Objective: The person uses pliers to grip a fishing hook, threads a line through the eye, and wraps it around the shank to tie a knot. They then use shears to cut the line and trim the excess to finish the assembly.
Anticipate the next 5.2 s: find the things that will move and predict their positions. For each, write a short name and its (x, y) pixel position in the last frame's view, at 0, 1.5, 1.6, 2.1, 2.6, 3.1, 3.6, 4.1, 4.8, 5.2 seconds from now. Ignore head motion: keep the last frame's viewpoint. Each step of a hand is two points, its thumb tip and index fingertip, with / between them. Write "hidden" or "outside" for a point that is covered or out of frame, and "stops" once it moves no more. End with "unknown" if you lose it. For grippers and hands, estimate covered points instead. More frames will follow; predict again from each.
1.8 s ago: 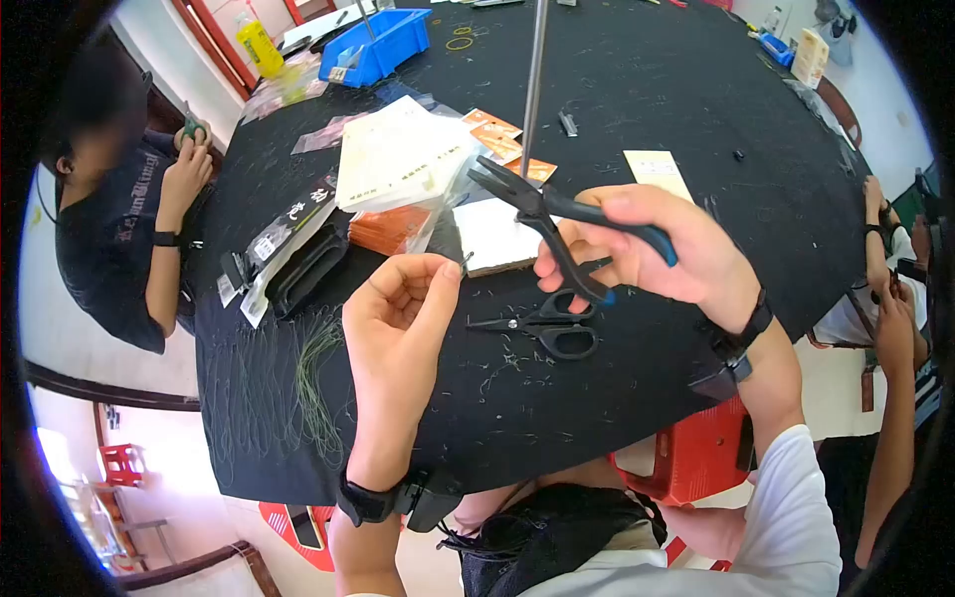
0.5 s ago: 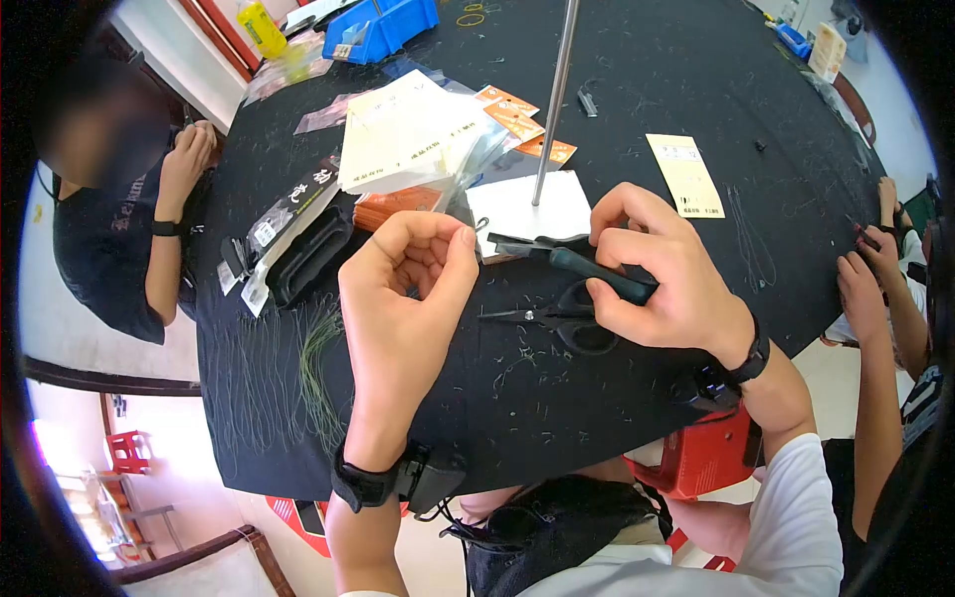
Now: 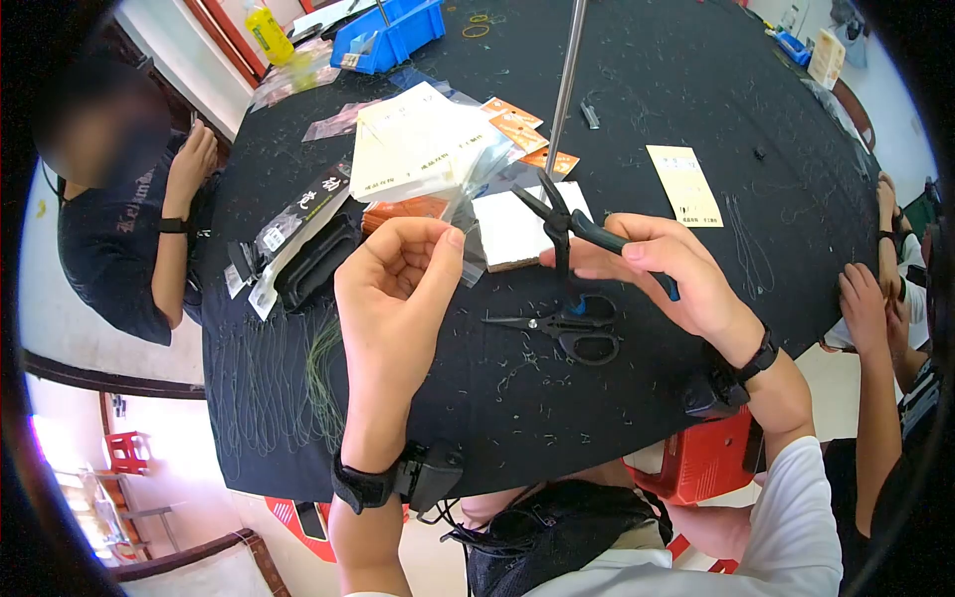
black pliers with blue handles: (569, 236) (559, 251) (558, 250) (567, 256) (580, 238) (573, 248) (572, 249) (576, 244) (571, 250) (573, 261)
small metal fishing hook: (467, 228) (484, 230) (480, 229) (461, 226) (487, 231) (492, 236) stops
right hand: (618, 246)/(588, 262) (601, 307)/(623, 288) (599, 303)/(620, 287) (611, 311)/(625, 286) (622, 288)/(645, 272) (615, 294)/(644, 279) (611, 293)/(641, 281) (603, 283)/(635, 273) (599, 288)/(626, 278) (604, 306)/(621, 287)

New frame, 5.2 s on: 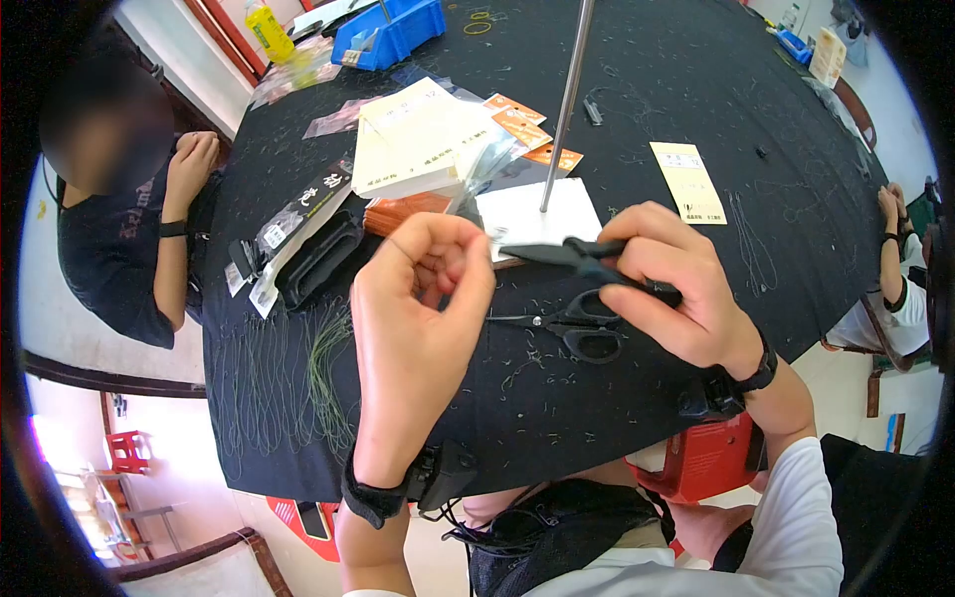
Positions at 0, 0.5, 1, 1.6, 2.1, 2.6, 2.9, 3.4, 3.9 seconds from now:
black pliers with blue handles: (579, 258) (642, 180) (626, 202) stops
black scissors: (563, 324) (563, 324) (563, 324) (563, 324) (563, 324) (563, 324) (563, 324) (562, 323) (563, 256)
small metal fishing hook: (497, 234) (514, 246) (501, 240) (493, 234) (528, 198) (562, 197) (487, 198) (480, 210) (442, 198)
left hand: (468, 240)/(465, 241) (498, 251)/(494, 253) (482, 246)/(482, 248) (479, 241)/(475, 243) (512, 209)/(507, 210) (532, 210)/(556, 207) (469, 208)/(466, 208) (470, 225)/(469, 225) (423, 213)/(430, 208)
right hand: (611, 303)/(628, 285) (655, 200)/(678, 208) (643, 210)/(660, 207) (591, 334)/(606, 310) (453, 501)/(448, 437) (461, 489)/(448, 433) (546, 344)/(559, 320) (601, 327)/(607, 302) (594, 301)/(585, 261)

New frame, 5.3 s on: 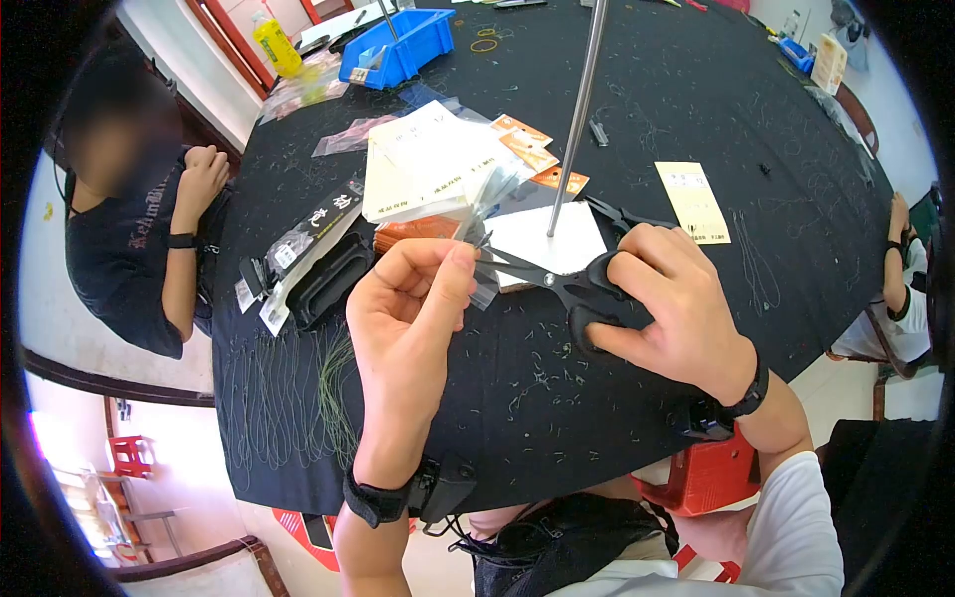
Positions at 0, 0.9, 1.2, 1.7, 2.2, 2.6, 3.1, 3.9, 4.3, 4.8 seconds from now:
right hand: (598, 325)/(618, 281) (599, 319)/(616, 282) (599, 318)/(614, 281) (600, 317)/(616, 284) (600, 325)/(614, 292) (597, 329)/(615, 296) (596, 338)/(617, 307) (590, 344)/(607, 313) unknown

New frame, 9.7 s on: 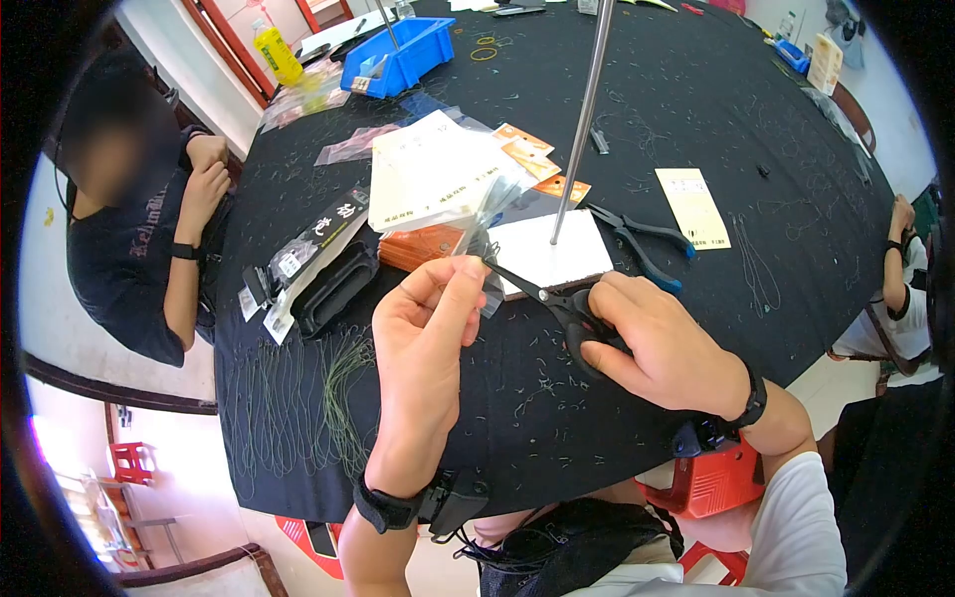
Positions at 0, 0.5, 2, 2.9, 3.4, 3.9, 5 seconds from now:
black scissors: (564, 309) (568, 307) (583, 282) (572, 298) (576, 290) (576, 290) (572, 301)
right hand: (588, 352)/(604, 322) (588, 350)/(607, 315) (597, 332)/(616, 303) (595, 339)/(612, 301) (595, 338)/(613, 303) (595, 338)/(615, 306) (591, 351)/(616, 311)

